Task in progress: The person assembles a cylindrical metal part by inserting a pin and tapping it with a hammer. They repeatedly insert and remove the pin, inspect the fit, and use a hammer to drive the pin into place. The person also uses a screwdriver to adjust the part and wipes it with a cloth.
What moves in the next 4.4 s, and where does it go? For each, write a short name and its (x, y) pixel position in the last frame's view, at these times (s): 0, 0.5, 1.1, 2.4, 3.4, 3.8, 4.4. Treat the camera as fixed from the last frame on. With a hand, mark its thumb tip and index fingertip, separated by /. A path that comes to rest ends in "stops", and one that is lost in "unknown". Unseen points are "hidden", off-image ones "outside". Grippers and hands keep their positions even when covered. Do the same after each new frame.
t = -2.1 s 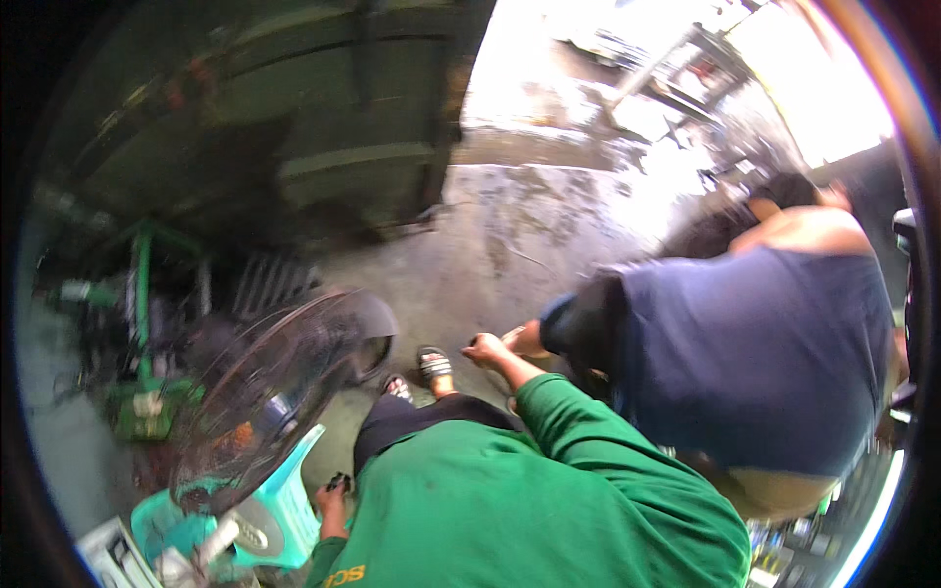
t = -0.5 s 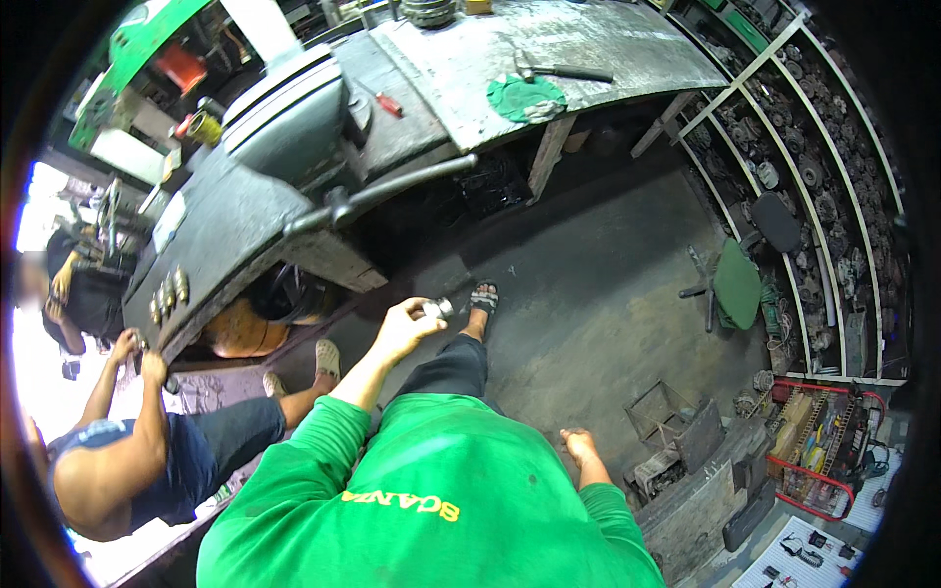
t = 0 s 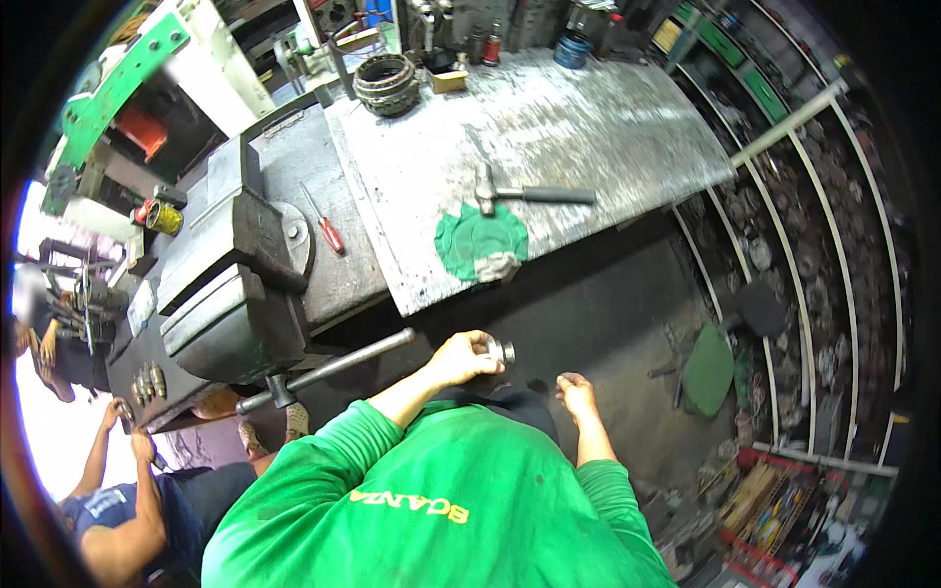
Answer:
cylindrical metal part with shaft: (500, 351) (476, 330) (179, 284) (190, 266) (222, 223) (320, 306) (349, 321)
left hand: (495, 370)/(492, 346) (491, 339)/(469, 325) (196, 303)/(158, 277) (388, 351)/(369, 350) (343, 352)/(312, 339) (353, 304)/(289, 286) (374, 321)/(321, 306)
right hand: (556, 380)/(559, 378) (567, 310)/(574, 307) (520, 304)/(521, 299) (191, 293)/(184, 261) (220, 205)/(213, 218) (330, 265)/(308, 292) (345, 298)/(331, 314)

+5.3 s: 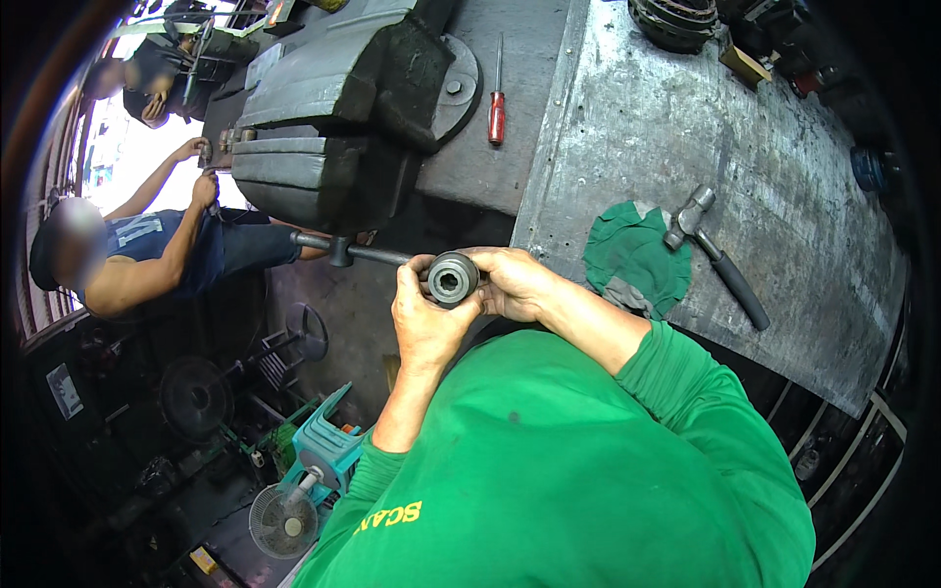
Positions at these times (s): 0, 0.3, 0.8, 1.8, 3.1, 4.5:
cylindrical metal part with shaft: (451, 279) (452, 275) (457, 275) (457, 260) (455, 264) (454, 252)
left hand: (479, 292)/(433, 260) (479, 287)/(433, 260) (484, 286)/(435, 259) (480, 280)/(433, 253) (477, 278)/(435, 240) (468, 275)/(420, 219)
right hand: (460, 256)/(443, 263) (461, 259)/(447, 268) (465, 261)/(452, 272) (470, 256)/(449, 274) (467, 240)/(448, 242) (460, 236)/(438, 230)

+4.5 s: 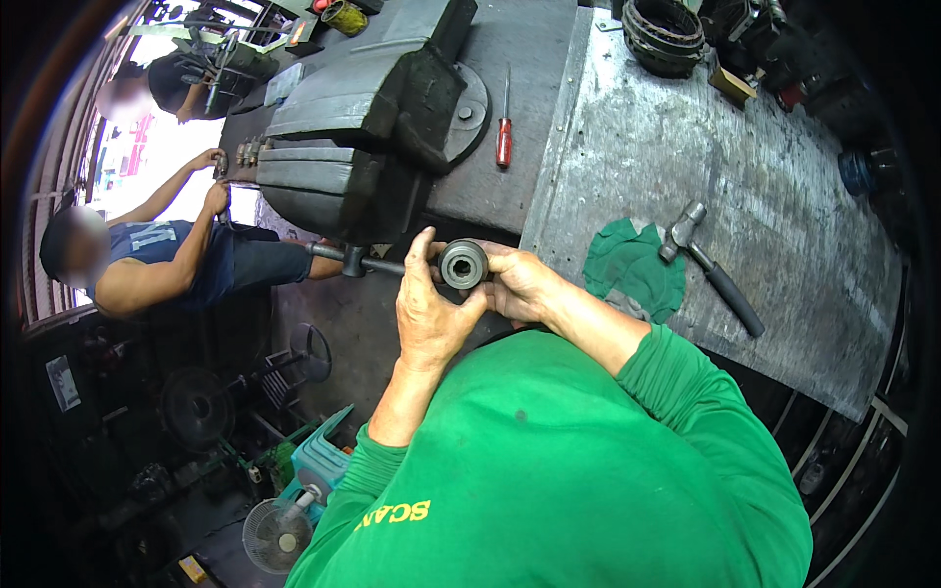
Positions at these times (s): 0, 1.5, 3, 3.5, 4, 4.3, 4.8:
cylindrical metal part with shaft: (463, 265) (293, 146) stops
ball-peen hammer with black grip: (710, 268) (712, 269) (649, 276) (612, 273) (611, 270) (640, 235) (623, 190)
red-handled screwdriver: (504, 135) (504, 135) (330, 209) hidden outside outside outside
steel vise handle bar: (384, 266) (370, 276) (326, 274) stops
left hand: (476, 287)/(433, 232) (434, 289)/(423, 264) (332, 246)/(348, 182) unknown
right hand: (469, 251)/(449, 245) (700, 269)/(709, 240) (635, 273)/(643, 267) (611, 266)/(614, 277) (611, 259)/(613, 259) (638, 220)/(638, 227) (618, 159)/(631, 185)

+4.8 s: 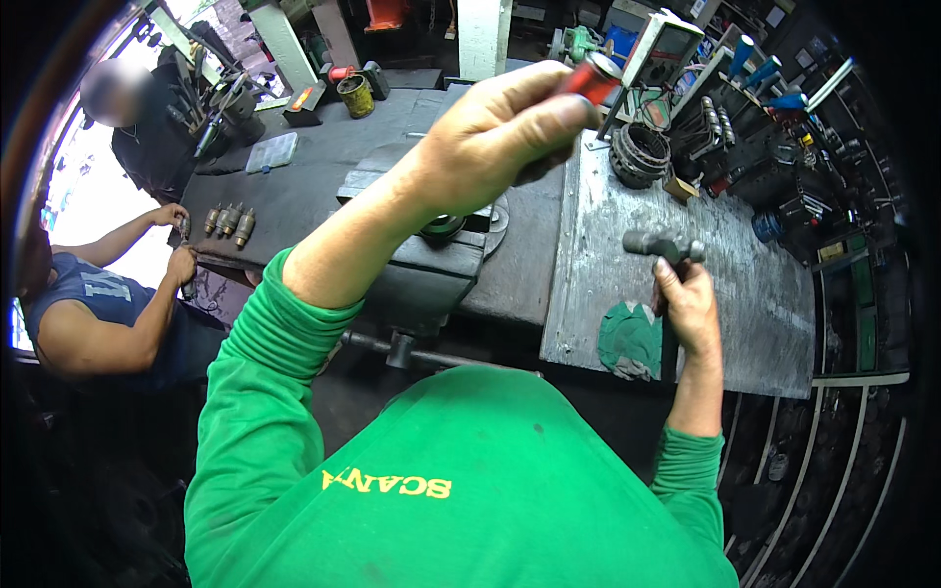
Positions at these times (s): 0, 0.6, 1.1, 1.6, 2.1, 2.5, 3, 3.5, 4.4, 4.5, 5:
ball-peen hammer with black grip: (668, 279) (659, 277) (648, 299) (646, 315) (653, 294) (787, 132) (647, 302) (645, 292) stops
red-handled screwdriver: (585, 85) (472, 77) (518, 64) (504, 74) (546, 81) (532, 74) (278, 128) (593, 336) (590, 416) (591, 398) (574, 434)
steel vise handle bar: (437, 357) (437, 357) (437, 357) (437, 357) (437, 357) (437, 357) (437, 357) (437, 357) (420, 344) (431, 348) (384, 332)
left hand: (578, 103)/(594, 117) (476, 16)/(526, 47) (522, 11)/(560, 63) (469, 15)/(522, 88) (534, 71)/(558, 144) (544, 76)/(561, 141) (344, 190)/(411, 136) (593, 350)/(598, 311) (334, 352)/(344, 374) (370, 345)/(393, 373) (313, 308)/(322, 315)
right hand: (654, 260)/(655, 275) (645, 250)/(642, 262) (635, 277)/(632, 293) (635, 298)/(631, 315) (642, 277)/(645, 298) (829, 97)/(759, 109) (627, 287)/(630, 275) (575, 341)/(563, 309) (574, 412)/(572, 406) (576, 396)/(573, 390) (574, 423)/(569, 420)

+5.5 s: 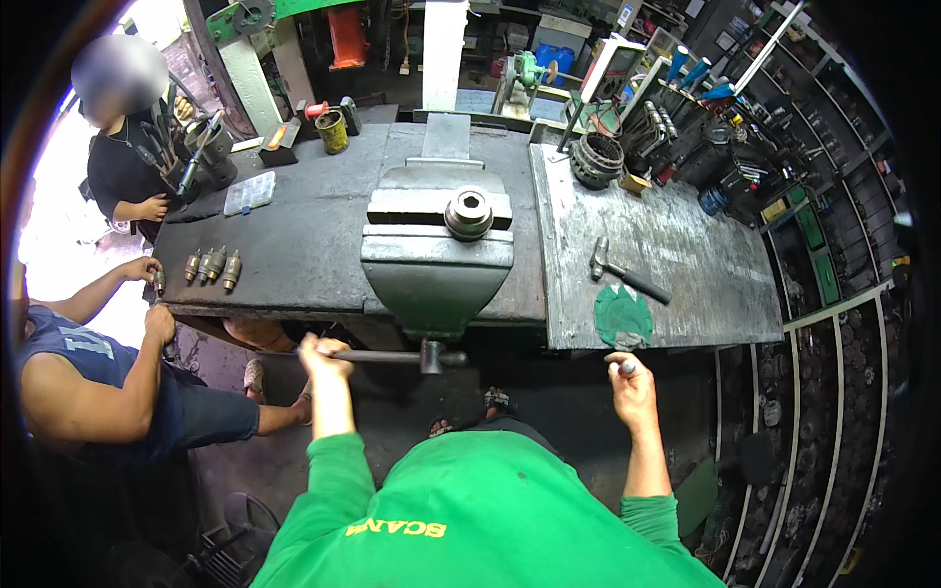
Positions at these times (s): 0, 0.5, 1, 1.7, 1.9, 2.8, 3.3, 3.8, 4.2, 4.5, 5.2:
ball-peen hammer with black grip: (623, 275) (623, 275) (623, 275) (615, 270) (615, 271) (694, 146) (714, 47) (734, 77) (739, 111) (723, 95) (700, 52)
red-handled screwdriver: (626, 367) (555, 333) (588, 275) (585, 101) (595, 99) (587, 119) (577, 109) (543, 85) (559, 65) (549, 78) (541, 72)
steel vise handle bar: (388, 357) (373, 365) (417, 355) stops
left hand: (310, 336)/(316, 352) (328, 361)/(314, 366) (618, 261)/(605, 231) (614, 111)/(605, 121) (609, 106)/(586, 136) (614, 155)/(593, 145) (600, 144)/(586, 136) (604, 121)/(576, 125) (592, 62)/(575, 87) (587, 86)/(569, 107) (562, 68)/(550, 93)
right hand: (612, 366)/(608, 364) (552, 329)/(539, 318) (578, 286)/(561, 253) (613, 279)/(614, 263) (612, 277)/(617, 267) (697, 141)/(679, 149) (715, 21)/(692, 38) (741, 53)/(712, 65) (748, 90)/(722, 101) (732, 73)/(706, 84) (686, 11)/(669, 35)

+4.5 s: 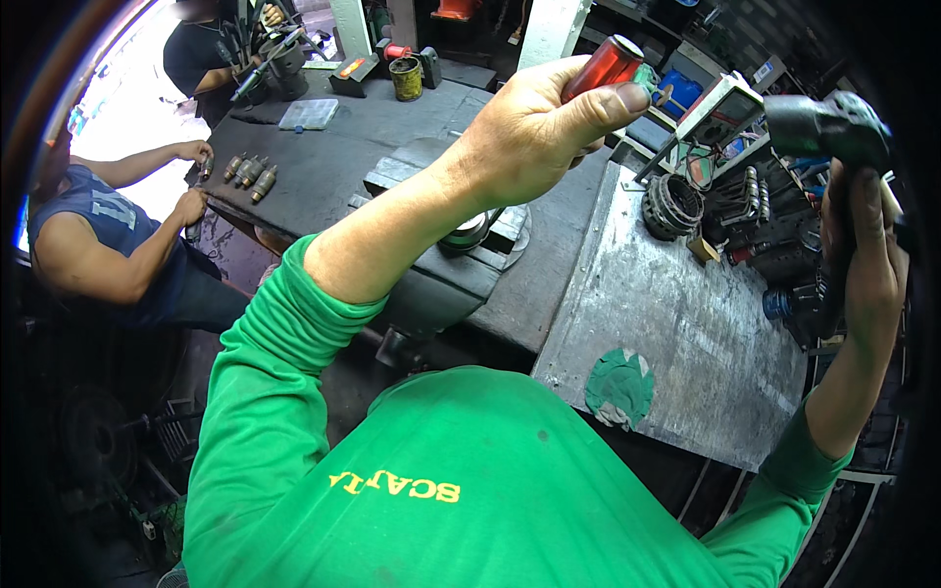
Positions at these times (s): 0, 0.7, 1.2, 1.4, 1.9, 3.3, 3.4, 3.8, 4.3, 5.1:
ball-peen hammer with black grip: (841, 198) (831, 122) (825, 165) (810, 145) (809, 136) hidden hidden (729, 77) outside (685, 64)
red-handled screwdriver: (597, 76) (582, 64) (583, 65) (593, 75) (575, 65) (453, 60) (460, 59) (493, 24) (503, 39) (458, 31)
left hand: (643, 101)/(622, 127) (608, 63)/(598, 100) (635, 83)/(590, 110) (645, 106)/(614, 112) (611, 59)/(590, 82) outside outside/(467, 12) (521, 11)/(504, 63) (538, 35)/(511, 72) outside/(472, 35)
right hand: (864, 175)/(825, 173) (825, 58)/(796, 85) (835, 115)/(807, 137) (819, 99)/(788, 118) (761, 1)/(739, 30) unknown

